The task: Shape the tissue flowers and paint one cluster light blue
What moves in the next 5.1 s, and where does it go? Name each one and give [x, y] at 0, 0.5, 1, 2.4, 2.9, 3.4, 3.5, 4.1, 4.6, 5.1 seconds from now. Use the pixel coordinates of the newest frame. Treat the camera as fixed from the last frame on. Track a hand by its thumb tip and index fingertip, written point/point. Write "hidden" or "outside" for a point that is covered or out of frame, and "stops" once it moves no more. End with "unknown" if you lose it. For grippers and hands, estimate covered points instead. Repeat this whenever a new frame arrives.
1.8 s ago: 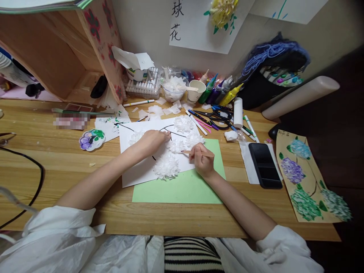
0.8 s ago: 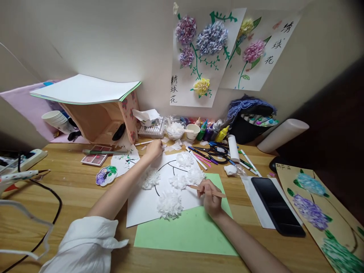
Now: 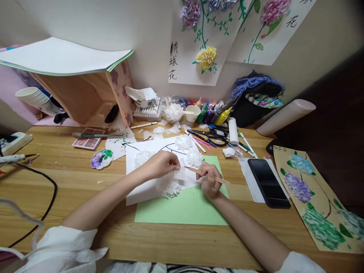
wooden craft stick: [208, 175] [195, 177] [191, 172] [188, 169] [200, 169] [199, 169] stops
left hand: [178, 166]/[179, 168] [175, 164]/[176, 167] [165, 155]/[168, 158] [167, 157]/[168, 159] [156, 137]/[159, 136] [159, 136]/[158, 135] [158, 135]/[158, 135] [155, 122]/[155, 123] [151, 124]/[153, 121] [153, 125]/[152, 122]
right hand: [209, 170]/[201, 176] [192, 173]/[189, 179] [187, 168]/[186, 175] [187, 162]/[186, 172] [200, 163]/[193, 171] [198, 164]/[191, 172] stops

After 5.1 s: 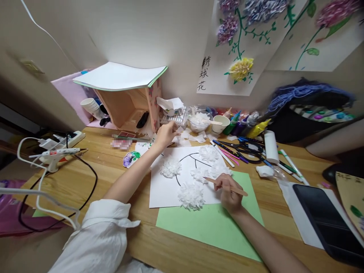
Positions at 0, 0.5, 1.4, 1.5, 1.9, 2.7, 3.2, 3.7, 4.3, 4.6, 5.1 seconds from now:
wooden craft stick: [225, 186] [227, 185] [215, 188] [216, 188] [215, 185] [213, 182] [212, 174] [220, 176] [243, 178] stops
small white tissue piece: [178, 133] [184, 136] [200, 177] [200, 177] hidden hidden hidden hidden hidden hidden hidden
left hand: [180, 133]/[179, 130] [183, 136]/[184, 132] [195, 175]/[196, 175] [194, 175]/[196, 175] [191, 172]/[193, 172] [191, 172]/[194, 173] [190, 172]/[193, 173] [190, 170]/[192, 169] [182, 142]/[181, 141] [180, 137]/[180, 138] [182, 140]/[182, 142]
right hand: [225, 179]/[218, 188] [226, 179]/[219, 188] [213, 183]/[210, 191] [212, 182]/[209, 190] [212, 178]/[211, 188] [211, 175]/[210, 186] [209, 167]/[207, 178] [219, 168]/[216, 179] [248, 169]/[237, 178] stops

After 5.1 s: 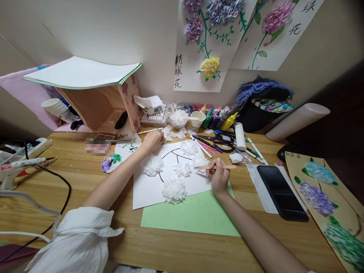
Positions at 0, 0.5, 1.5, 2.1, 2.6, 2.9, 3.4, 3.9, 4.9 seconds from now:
wooden craft stick: [215, 168] [213, 165] [208, 165] [207, 167] [213, 164] [204, 168] [202, 170] [204, 186] [186, 165]
small white tissue piece: hidden hidden hidden [165, 134] [172, 149] [184, 171] [184, 177] [183, 178] hidden
left hand: [162, 138]/[163, 140] [162, 138]/[163, 139] [164, 139]/[163, 140] [162, 135]/[162, 136] [172, 145]/[171, 149] [182, 166]/[182, 169] [182, 173]/[181, 175] [180, 173]/[178, 175] [167, 159]/[171, 162]
right hand: [219, 159]/[211, 168] [209, 161]/[207, 160] [202, 163]/[203, 159] [199, 166]/[207, 167] [209, 162]/[208, 162] [191, 172]/[196, 170] [190, 176]/[196, 177] [205, 181]/[199, 192] [179, 161]/[185, 175]

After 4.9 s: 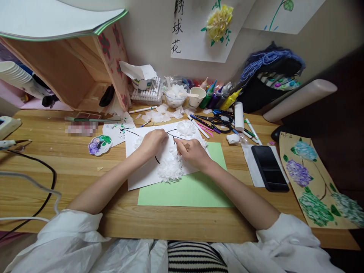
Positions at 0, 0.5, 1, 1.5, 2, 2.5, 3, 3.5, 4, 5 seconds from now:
wooden craft stick: [184, 146] [188, 157] [185, 150] [177, 138] [215, 158] stops
left hand: [162, 141]/[166, 143] [161, 142]/[164, 146] [163, 141]/[164, 145] [162, 141]/[164, 145] [155, 124]/[157, 121] [154, 116]/[154, 118] [155, 117]/[155, 118] [157, 118]/[156, 117] [157, 118]/[156, 117] [159, 110]/[159, 112]
right hand: [176, 142]/[182, 156] [188, 148]/[190, 163] [178, 140]/[183, 157] [170, 129]/[175, 147] [221, 147]/[210, 158] stops

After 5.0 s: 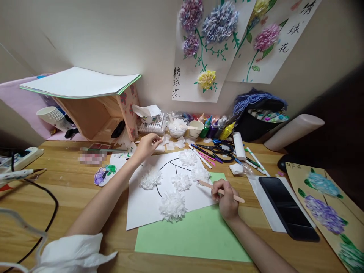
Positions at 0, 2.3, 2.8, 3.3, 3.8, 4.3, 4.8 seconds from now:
wooden craft stick: [221, 191] [195, 186] [192, 184] [180, 179] [191, 188] [178, 178] [219, 186]
left hand: [163, 142]/[163, 143] [168, 170]/[168, 174] [168, 170]/[167, 173] [166, 170]/[168, 172] [168, 169]/[167, 172] [167, 169]/[168, 172] [170, 171]/[171, 173]
right hand: [225, 182]/[215, 193] [191, 176]/[190, 190] [184, 174]/[186, 189] [172, 174]/[178, 183] [187, 179]/[188, 191] [170, 175]/[175, 183] [219, 175]/[213, 184]

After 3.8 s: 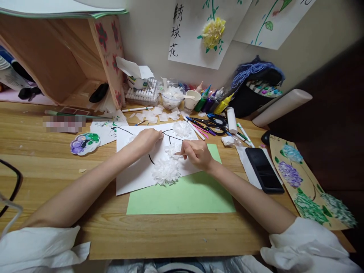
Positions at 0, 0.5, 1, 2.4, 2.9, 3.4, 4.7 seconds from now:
wooden craft stick: [187, 153] [172, 145] [215, 151] [174, 123] [162, 127] [163, 131] [172, 126]
right hand: [183, 144]/[183, 157] [163, 142]/[169, 151] [216, 140]/[208, 150] [166, 116]/[172, 132] [150, 127]/[162, 139] [151, 130]/[164, 142] [162, 122]/[171, 136]

